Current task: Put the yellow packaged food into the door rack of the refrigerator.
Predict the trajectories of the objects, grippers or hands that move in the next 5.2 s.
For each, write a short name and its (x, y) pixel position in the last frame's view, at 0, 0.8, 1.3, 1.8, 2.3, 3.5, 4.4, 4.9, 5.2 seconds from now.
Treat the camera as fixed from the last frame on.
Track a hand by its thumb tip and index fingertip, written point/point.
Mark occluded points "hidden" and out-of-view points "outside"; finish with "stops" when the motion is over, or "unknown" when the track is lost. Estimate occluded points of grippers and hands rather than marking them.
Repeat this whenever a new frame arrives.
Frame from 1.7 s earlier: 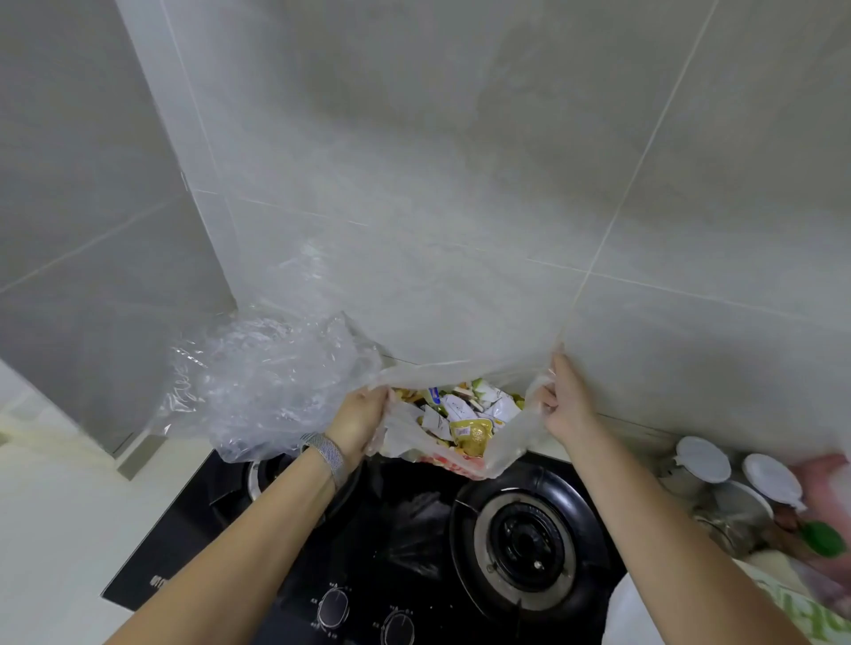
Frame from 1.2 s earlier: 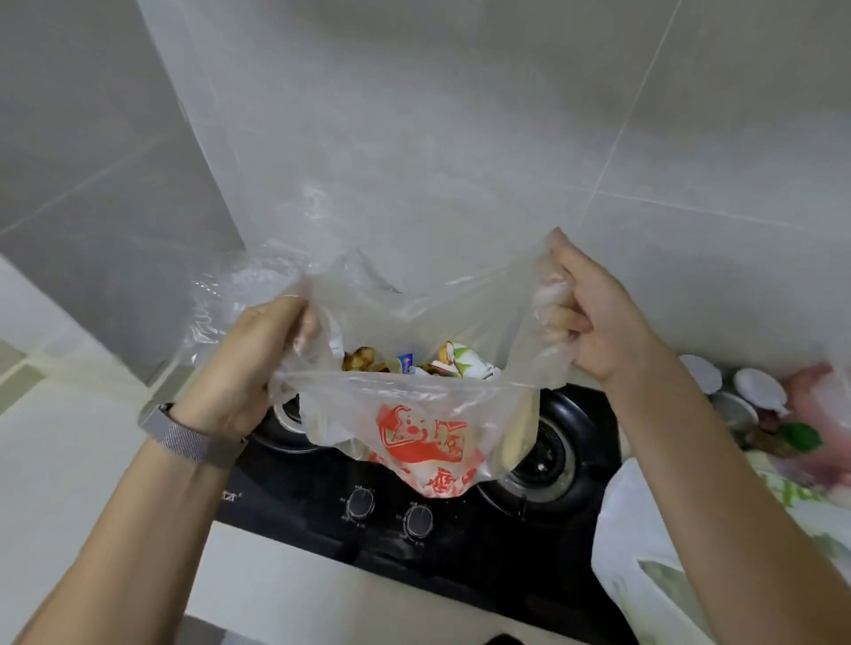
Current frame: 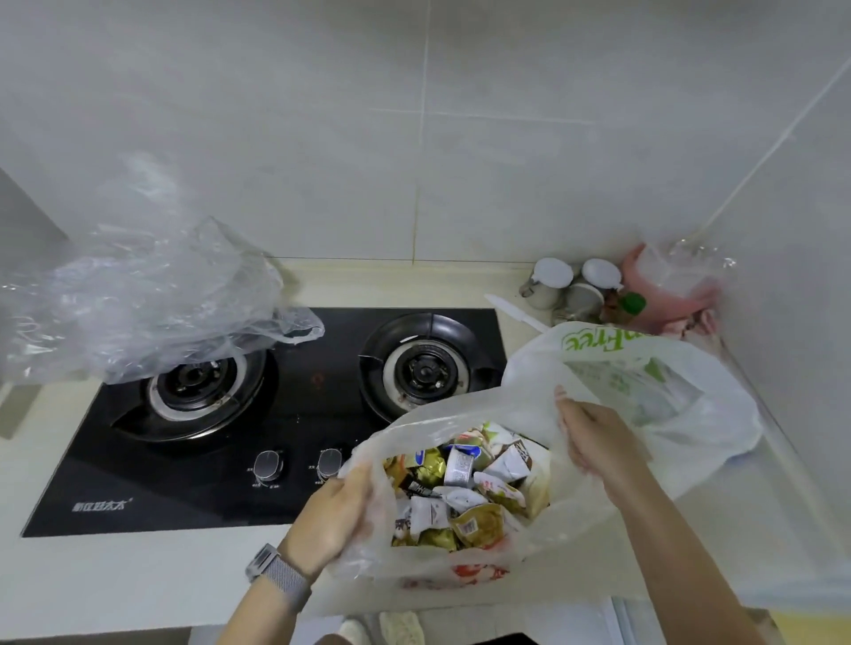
yellow and white food pouch: hidden hidden (497, 499) (496, 491) (503, 529) (302, 584) (337, 561) (407, 547) (530, 603)
yellow and white food pouch: hidden hidden hidden hidden hidden hidden (463, 512) (508, 527) outside
left hand: (365, 451)/(353, 508) (413, 514)/(413, 482) (411, 560)/(379, 486) (445, 554)/(463, 546) (503, 525)/(503, 531) (314, 561)/(333, 558) (350, 538)/(362, 535) (425, 528)/(444, 530) (563, 597)/(571, 602)
right hand: (555, 389)/(573, 431) (503, 465)/(478, 445) (500, 546)/(496, 502) (518, 456)/(511, 472) (531, 511)/(525, 536) (477, 514)/(470, 508) (493, 489)/(497, 498) (568, 522)/(566, 528) outside

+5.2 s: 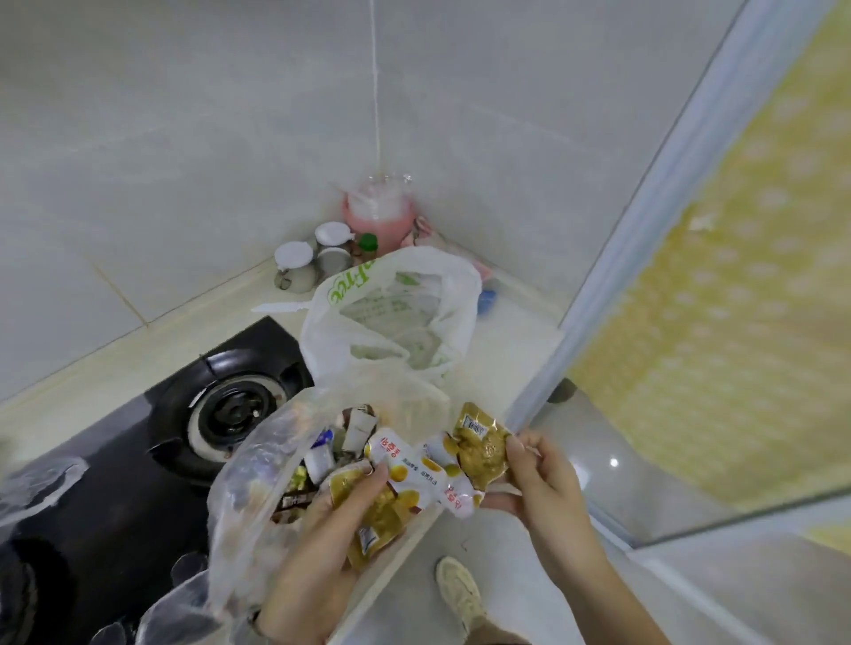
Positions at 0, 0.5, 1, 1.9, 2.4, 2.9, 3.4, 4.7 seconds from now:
yellow and white food pouch: (383, 492) (702, 468) outside outside hidden hidden hidden hidden
yellow and white food pouch: (468, 457) (799, 502) outside hidden hidden hidden hidden hidden
left hand: (396, 467)/(410, 465) (732, 454)/(713, 458) outside outside unknown
right hand: (510, 440)/(501, 451) outside/(822, 499) outside unknown

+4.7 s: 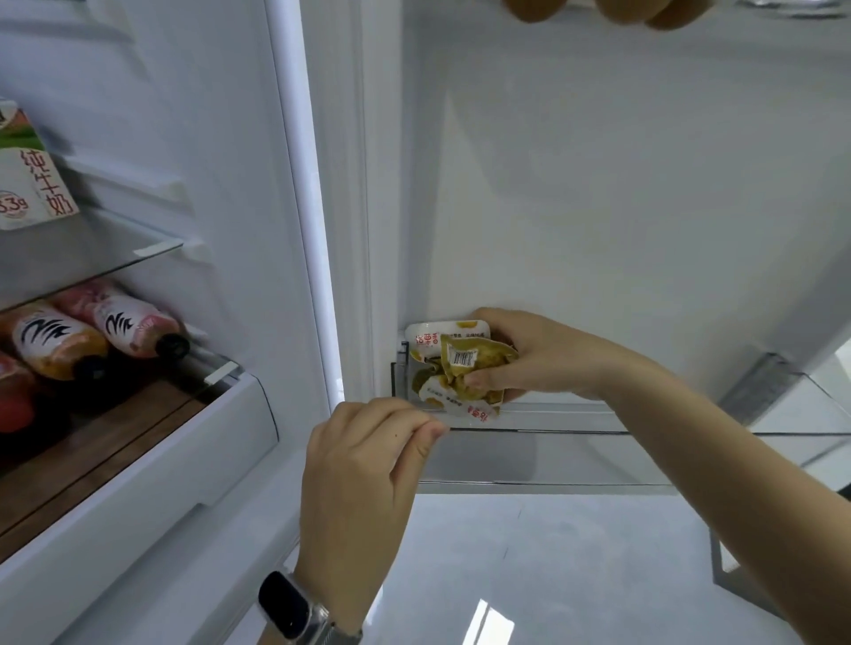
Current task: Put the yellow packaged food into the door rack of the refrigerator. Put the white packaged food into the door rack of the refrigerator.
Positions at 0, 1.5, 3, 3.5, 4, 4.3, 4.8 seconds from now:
yellow and white food pouch: (439, 346) (448, 394) hidden hidden hidden hidden hidden
yellow and white food pouch: (468, 376) (485, 449) hidden hidden hidden hidden hidden
left hand: (432, 422)/(434, 418) (606, 615)/(628, 586) outside outside outside outside outside
right hand: (463, 377)/(452, 349) (838, 503)/(831, 529) unknown

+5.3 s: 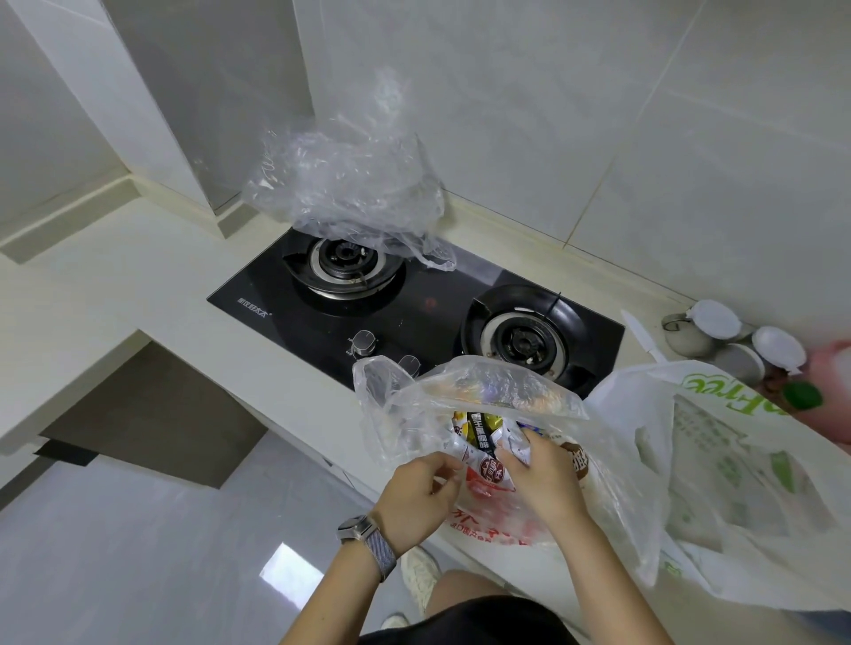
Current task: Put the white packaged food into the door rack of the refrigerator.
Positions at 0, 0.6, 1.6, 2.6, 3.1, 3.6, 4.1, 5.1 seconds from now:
clear plastic snack bag with red print: (503, 450) (531, 457) stops
long white packet with red logo: (497, 461) (493, 425) (425, 428) (421, 456) (404, 474) (401, 484) (387, 476) (220, 510)
long white packet with red logo: hidden hidden (472, 433) (457, 453) (448, 468) (451, 469) (451, 462) (274, 499)
left hand: (455, 468)/(464, 458) (501, 461)/(488, 408) (449, 438)/(448, 431) (481, 498)/(475, 471) (462, 525)/(480, 486) (467, 531)/(473, 508) (404, 455)/(439, 469) (243, 539)/(287, 510)
right hand: (499, 445)/(516, 423) (481, 408)/(486, 418) (468, 441)/(471, 421) (444, 408)/(447, 360) (431, 423)/(432, 398) (438, 384)/(449, 398) (428, 408)/(422, 414) (232, 434)/(195, 433)

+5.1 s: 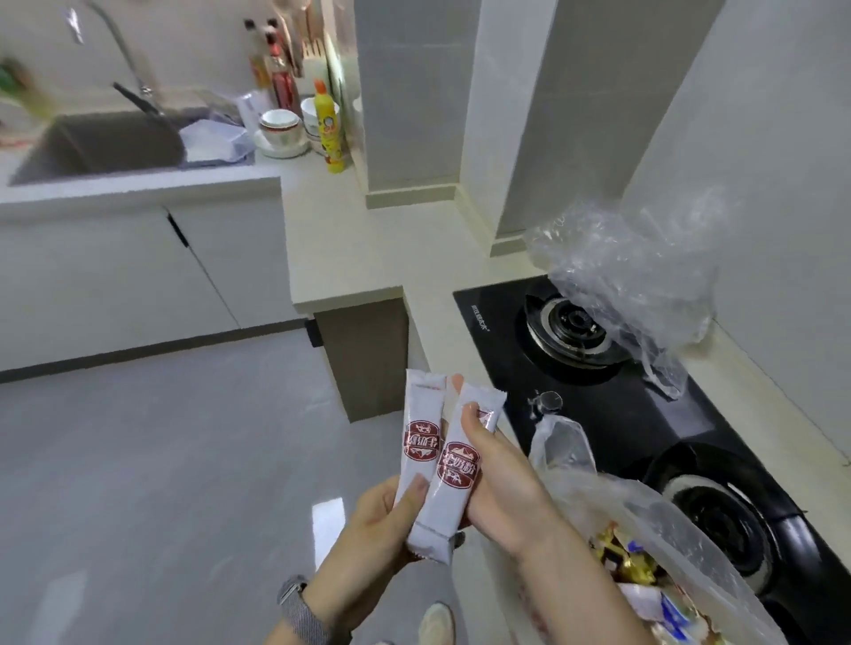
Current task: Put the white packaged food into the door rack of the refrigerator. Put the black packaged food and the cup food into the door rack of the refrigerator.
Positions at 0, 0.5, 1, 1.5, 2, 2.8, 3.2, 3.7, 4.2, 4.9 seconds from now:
long white packet with red logo: (422, 446) (56, 608) hidden hidden hidden hidden hidden hidden hidden hidden
long white packet with red logo: (457, 468) (123, 596) hidden hidden hidden hidden hidden hidden hidden hidden
left hand: (426, 477)/(453, 483) outside/(177, 616) unknown
right hand: (464, 403)/(440, 384) (79, 573)/(92, 573) unknown

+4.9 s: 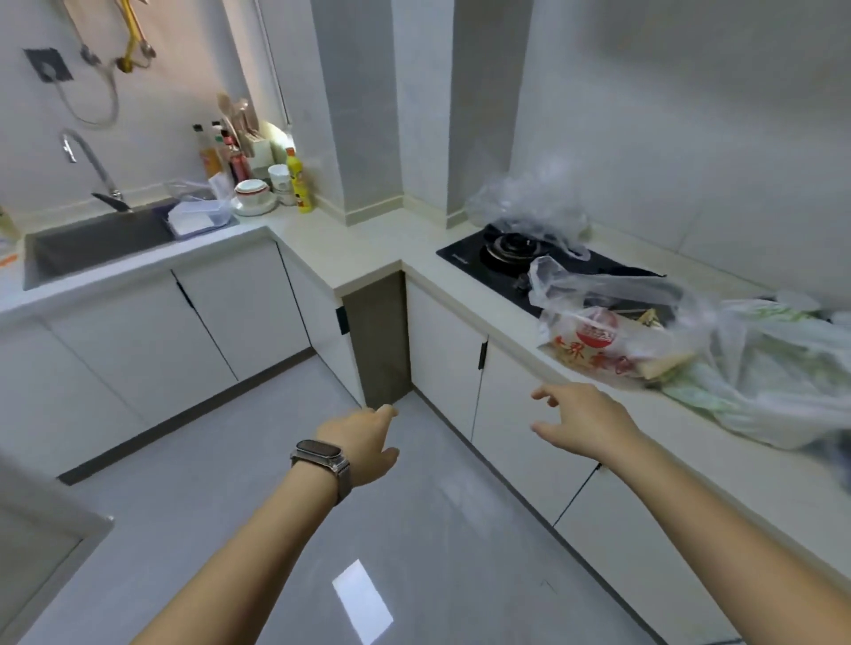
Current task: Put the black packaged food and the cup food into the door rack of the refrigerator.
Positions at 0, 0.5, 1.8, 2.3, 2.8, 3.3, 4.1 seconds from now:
black stick packet with yellow ends: hidden hidden (592, 321) (592, 316) (609, 280) (586, 296) (551, 291)
left hand: (402, 442)/(398, 402) (583, 359)/(568, 341) (559, 293)/(560, 290) (553, 293)/(553, 292) (612, 284)/(607, 283) (580, 302)/(586, 306) (553, 290)/(559, 297)
right hand: (531, 421)/(530, 391) (641, 376)/(646, 358) (593, 329)/(599, 332) (586, 319)/(602, 320) (606, 272)/(611, 284) (608, 313)/(603, 305) (594, 331)/(612, 339)

